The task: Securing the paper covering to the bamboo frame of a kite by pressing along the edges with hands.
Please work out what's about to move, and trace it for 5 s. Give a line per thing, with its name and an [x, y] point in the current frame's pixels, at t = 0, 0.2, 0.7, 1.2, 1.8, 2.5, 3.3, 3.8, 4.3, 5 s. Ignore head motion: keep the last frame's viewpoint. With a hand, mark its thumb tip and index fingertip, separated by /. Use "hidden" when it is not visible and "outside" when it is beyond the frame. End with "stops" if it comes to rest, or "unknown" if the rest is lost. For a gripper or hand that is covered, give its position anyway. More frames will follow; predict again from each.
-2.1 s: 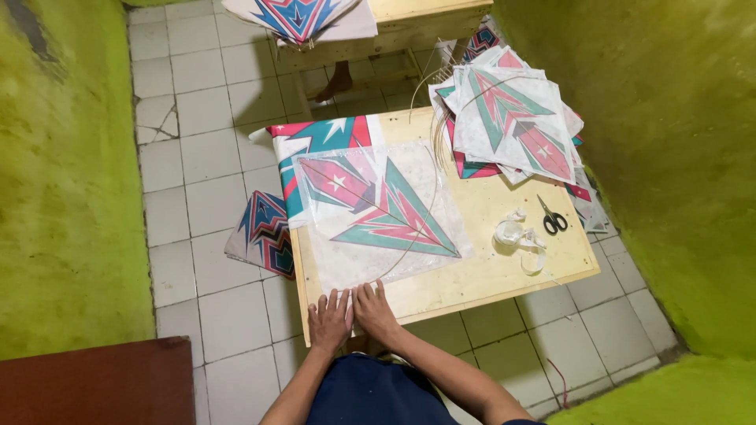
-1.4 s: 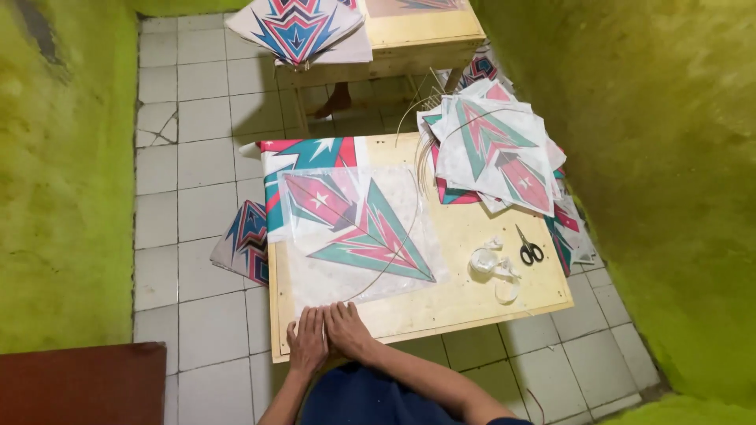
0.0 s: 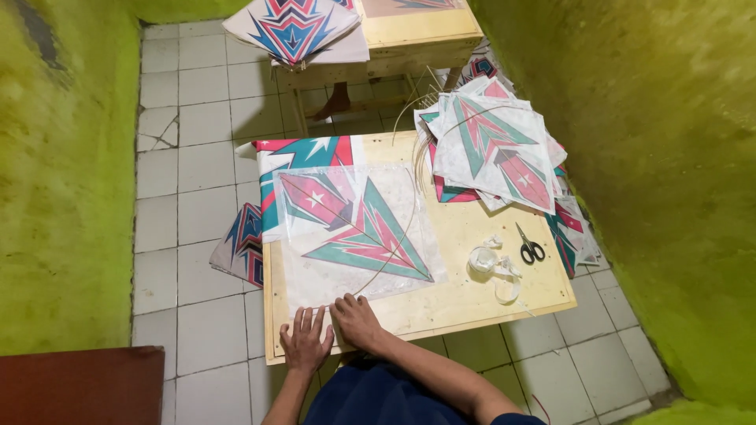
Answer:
left hand: [329, 326]/[323, 304] [331, 326]/[323, 303] [330, 323]/[326, 304] [329, 323]/[327, 304] [327, 323]/[331, 305] [332, 323]/[329, 304] [339, 320]/[334, 302] [343, 319]/[334, 302] [344, 320]/[336, 303] [348, 315]/[335, 303]
right hand: [339, 320]/[333, 307] [337, 320]/[332, 304] [340, 318]/[333, 306] [342, 316]/[331, 304] [345, 324]/[331, 307] [352, 315]/[342, 298] [349, 309]/[344, 300] [352, 311]/[343, 302] [351, 316]/[343, 300] [368, 283]/[366, 280]

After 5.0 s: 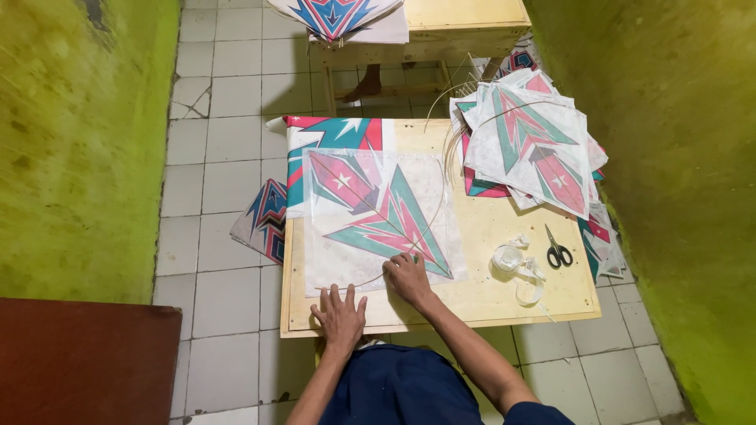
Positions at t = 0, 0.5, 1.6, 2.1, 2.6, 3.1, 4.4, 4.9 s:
left hand: [364, 299]/[352, 285] [371, 308]/[353, 289] [368, 307]/[357, 288] [367, 304]/[357, 290] [363, 319]/[360, 291] [370, 323]/[360, 288] [379, 327]/[357, 288] [377, 330]/[358, 288]
right hand: [387, 269]/[386, 266] [386, 277]/[382, 275] [373, 298]/[366, 286] [372, 298]/[365, 286] [369, 302]/[365, 289] [370, 303]/[365, 285] [376, 312]/[364, 286] [373, 299]/[366, 288]

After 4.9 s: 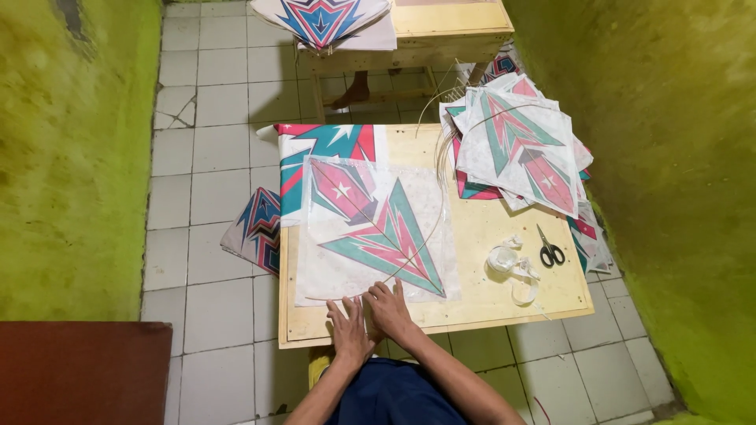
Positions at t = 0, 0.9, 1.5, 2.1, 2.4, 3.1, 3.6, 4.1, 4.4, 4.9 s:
left hand: [377, 337]/[357, 296] [369, 332]/[357, 295] [360, 318]/[357, 294] [370, 323]/[358, 295] [370, 327]/[357, 296] [367, 319]/[357, 294] [366, 321]/[357, 295] stops
right hand: [373, 306]/[365, 295] [369, 308]/[365, 294] [368, 306]/[366, 294] [373, 311]/[363, 292] [372, 310]/[363, 294] [372, 312]/[363, 291] [370, 316]/[362, 293] [370, 314]/[363, 292] [370, 318]/[362, 294] [364, 326]/[363, 291]

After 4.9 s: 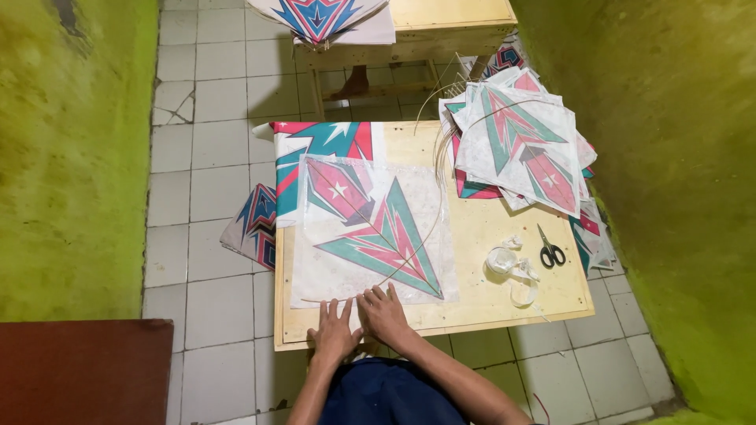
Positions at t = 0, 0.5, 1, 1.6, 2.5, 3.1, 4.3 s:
left hand: [362, 330]/[350, 298] [366, 326]/[350, 298] [356, 326]/[350, 300] [354, 321]/[350, 299] [356, 319]/[347, 301] [348, 326]/[338, 295] [341, 331]/[333, 301]
right hand: [360, 329]/[358, 294] [364, 328]/[359, 294] [362, 312]/[358, 295] [362, 312]/[358, 296] [362, 313]/[358, 296] [368, 315]/[358, 294] [361, 319]/[348, 298]

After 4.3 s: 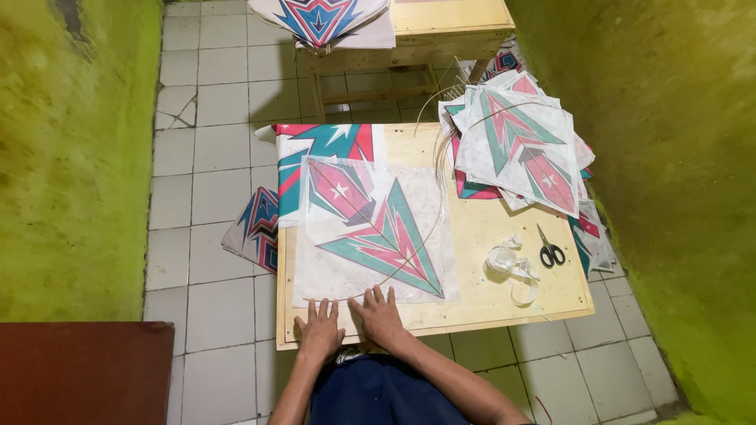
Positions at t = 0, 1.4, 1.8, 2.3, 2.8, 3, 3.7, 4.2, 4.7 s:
left hand: [343, 330]/[335, 301] [345, 327]/[336, 304] [345, 326]/[336, 302] [347, 329]/[336, 301] [346, 329]/[336, 301] [344, 326]/[336, 301] [329, 321]/[319, 301] [331, 320]/[307, 295] [326, 319]/[307, 295]

